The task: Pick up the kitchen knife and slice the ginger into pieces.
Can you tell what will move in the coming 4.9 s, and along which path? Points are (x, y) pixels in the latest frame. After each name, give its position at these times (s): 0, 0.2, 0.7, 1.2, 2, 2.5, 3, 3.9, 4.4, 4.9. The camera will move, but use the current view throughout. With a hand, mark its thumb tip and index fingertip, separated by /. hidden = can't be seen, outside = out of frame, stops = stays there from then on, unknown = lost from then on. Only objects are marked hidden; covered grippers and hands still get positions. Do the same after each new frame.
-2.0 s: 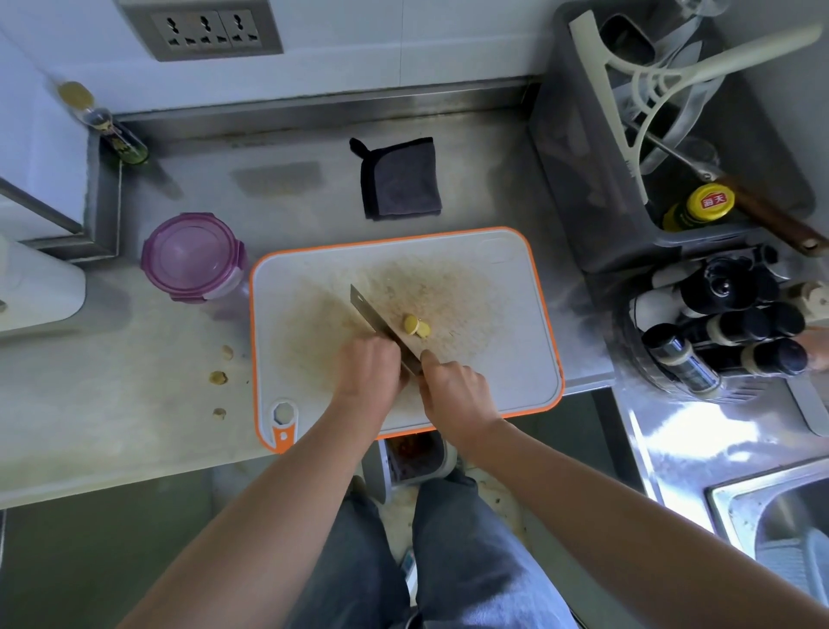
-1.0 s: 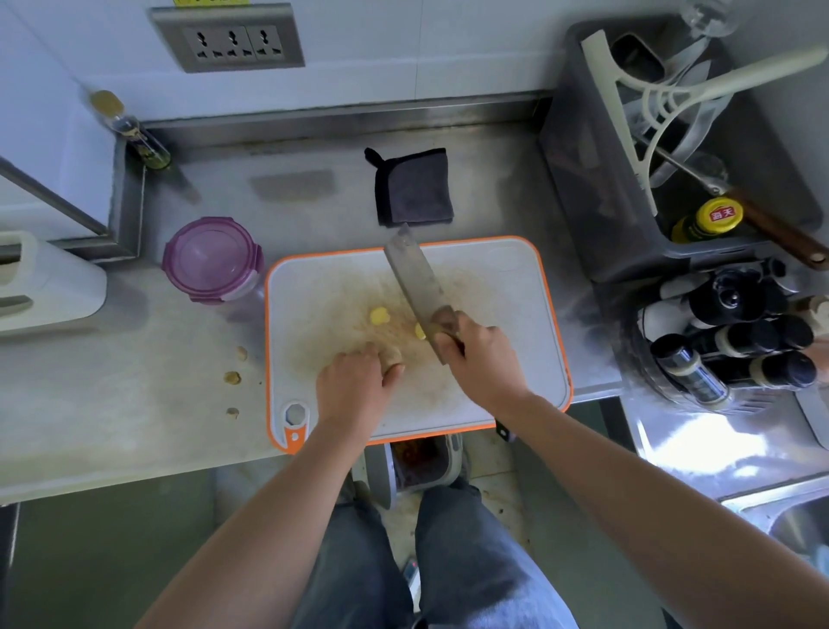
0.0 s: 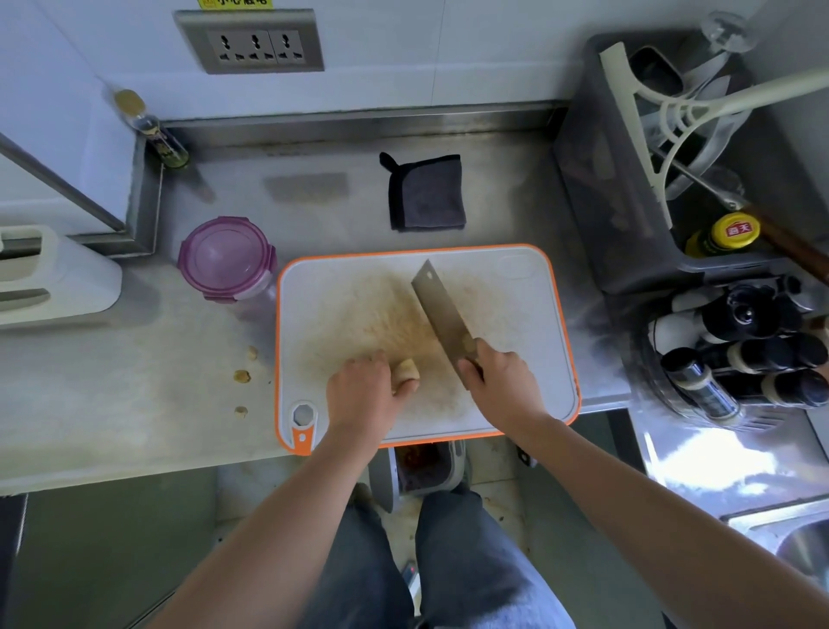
steel kitchen knife: (447, 322) (427, 337) (424, 342) (415, 345) (397, 352) (398, 331) (404, 352) (404, 349) (404, 351) (399, 338)
left hand: (416, 370)/(381, 368) (415, 372)/(385, 356) (394, 354)/(374, 376) (399, 386)/(389, 371) (395, 385)/(394, 382) (393, 387)/(398, 377) (396, 387)/(399, 377) (396, 384)/(400, 374) (397, 388)/(399, 382) (395, 387)/(394, 382)
right hand: (464, 359)/(474, 365) (453, 370)/(464, 376) (451, 377)/(462, 386) (443, 376)/(456, 382) (436, 379)/(439, 377) (427, 365)/(437, 369) (438, 380)/(443, 380) (438, 374)/(427, 342) (441, 384)/(433, 365) (424, 369)/(429, 356)

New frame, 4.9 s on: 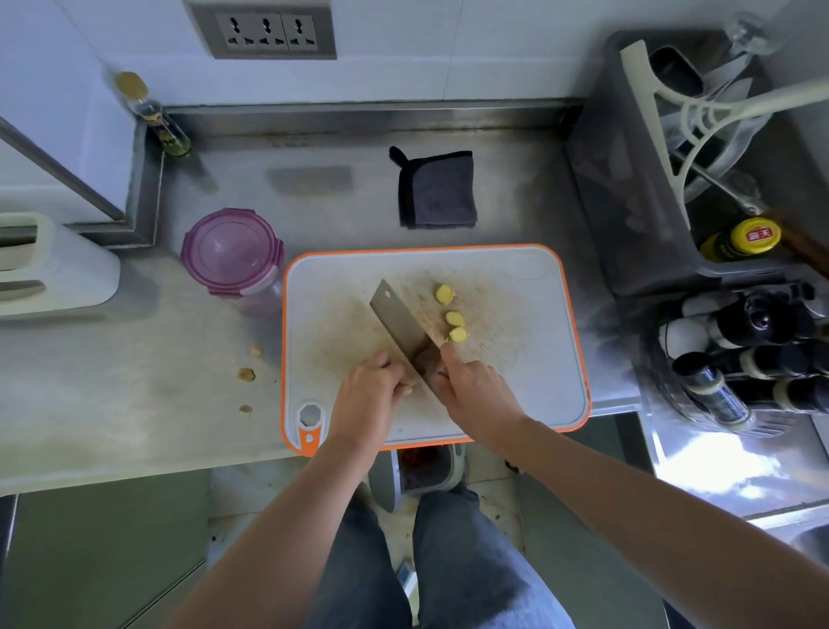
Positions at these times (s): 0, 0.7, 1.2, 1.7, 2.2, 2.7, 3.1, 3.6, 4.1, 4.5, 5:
steel kitchen knife: (411, 337) (413, 352) (397, 338) (407, 346) (408, 348) (400, 345) (393, 341) (406, 333) (406, 349) stops
right hand: (436, 370)/(441, 357) (452, 386)/(445, 368) (429, 374)/(431, 356) (443, 374)/(442, 360) (446, 380)/(441, 364) (442, 384)/(432, 360) (432, 381)/(424, 348) (431, 368)/(434, 349) (448, 378)/(441, 362) (451, 381)/(441, 362) (454, 390)/(434, 364)

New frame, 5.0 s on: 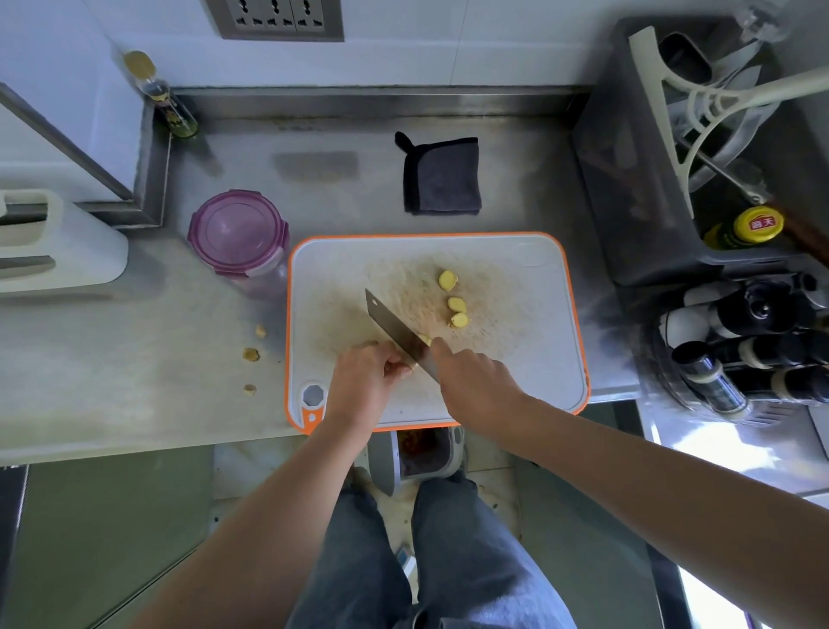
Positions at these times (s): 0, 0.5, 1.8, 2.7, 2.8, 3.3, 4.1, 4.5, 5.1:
steel kitchen knife: (403, 336) (381, 315) (402, 322) (402, 337) (396, 331) (395, 327) (408, 340) (413, 342) (389, 323)
left hand: (407, 363)/(400, 361) (405, 371)/(400, 369) (409, 370)/(401, 362) (409, 365)/(403, 362) (406, 366)/(402, 363) (406, 366)/(402, 366) (404, 382)/(391, 367) (397, 367)/(392, 363) (400, 371)/(395, 365)
right hand: (455, 374)/(436, 348) (422, 352)/(415, 331) (435, 354)/(436, 334) (447, 375)/(434, 348) (441, 370)/(427, 340) (437, 365)/(426, 337) (449, 379)/(443, 357) (452, 381)/(447, 361) (433, 364)/(421, 340)

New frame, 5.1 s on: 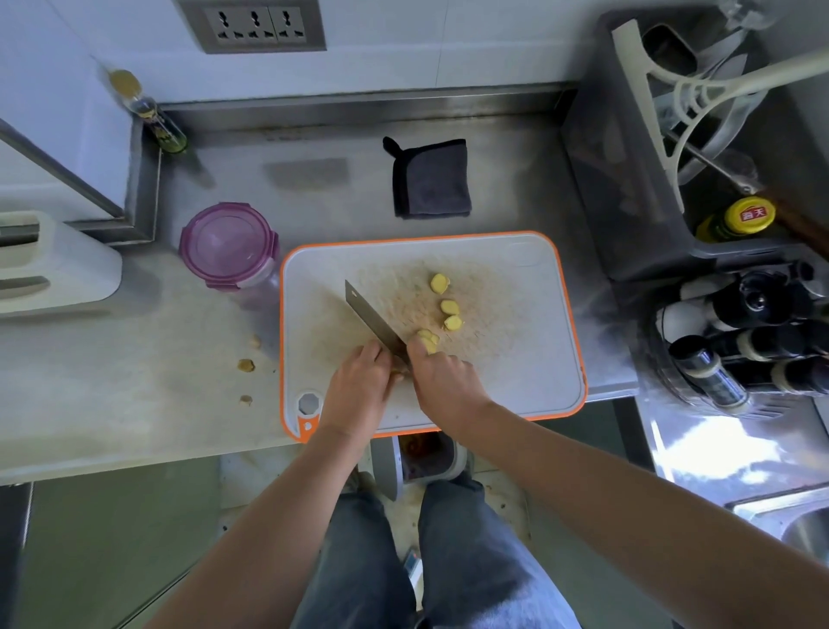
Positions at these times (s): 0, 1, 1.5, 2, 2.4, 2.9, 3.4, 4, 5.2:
steel kitchen knife: (381, 328) (404, 339) (422, 330) (409, 336) (410, 343) (395, 331) (400, 331) (393, 339) (409, 348)
left hand: (395, 376)/(389, 370) (400, 378)/(381, 372) (406, 370)/(396, 357) (406, 353)/(400, 366) (405, 356)/(398, 367) (407, 358)/(400, 365) (402, 357)/(394, 367) stops
right hand: (427, 368)/(415, 344) (435, 366)/(438, 356) (453, 360)/(455, 351) (437, 365)/(440, 349) (446, 378)/(440, 360) (422, 367)/(425, 346) (424, 360)/(427, 342) (431, 380)/(425, 347) (440, 376)/(442, 365)

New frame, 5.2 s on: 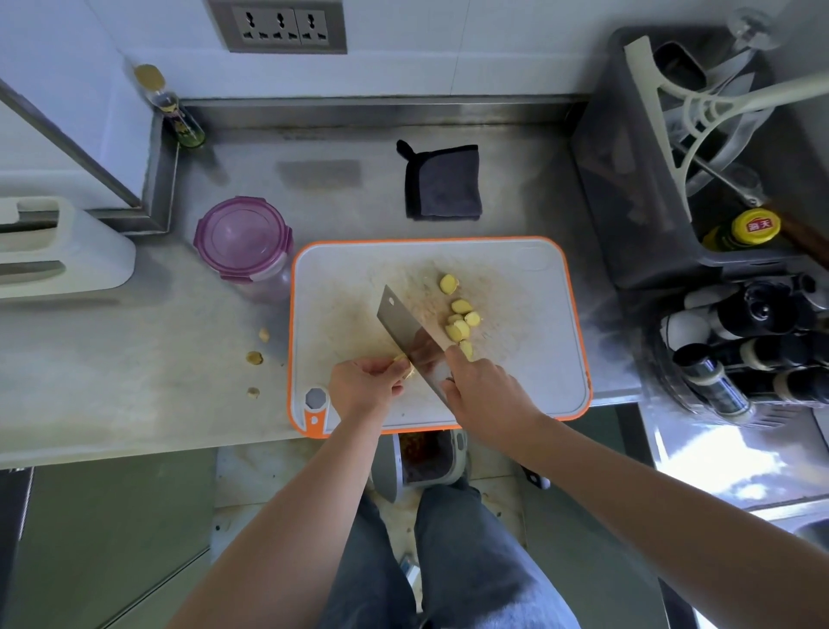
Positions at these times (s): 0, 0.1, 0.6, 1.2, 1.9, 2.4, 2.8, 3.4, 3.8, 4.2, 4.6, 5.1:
steel kitchen knife: (418, 345) (418, 346) (399, 335) (407, 324) (419, 345) (406, 339) (396, 332) (401, 343) (399, 316) (411, 332) (403, 337) (410, 335)
right hand: (448, 374)/(450, 364) (448, 376)/(449, 365) (431, 375)/(430, 347) (433, 359)/(436, 341) (448, 374)/(450, 364) (436, 374)/(438, 361) (426, 373)/(428, 346) (436, 387)/(431, 353) (420, 354)/(428, 339) (436, 365)/(438, 345) (428, 375)/(432, 350) (437, 363)/(438, 341)

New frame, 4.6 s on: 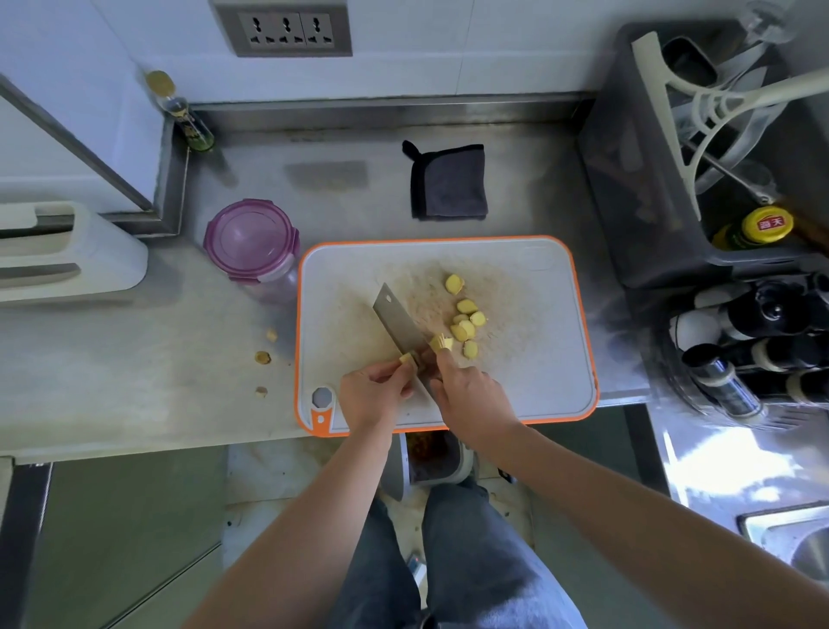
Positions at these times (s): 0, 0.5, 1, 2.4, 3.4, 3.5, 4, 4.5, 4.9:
steel kitchen knife: (408, 337) (414, 335) (419, 342) (429, 315) (415, 338) (409, 336) (413, 339) (412, 343) (407, 335)
right hand: (432, 375)/(437, 350) (441, 363)/(442, 341) (447, 368)/(446, 351) (451, 351)/(459, 343) (436, 373)/(441, 356) (433, 377)/(434, 358) (444, 377)/(442, 360) (447, 384)/(439, 364) (437, 378)/(436, 360)

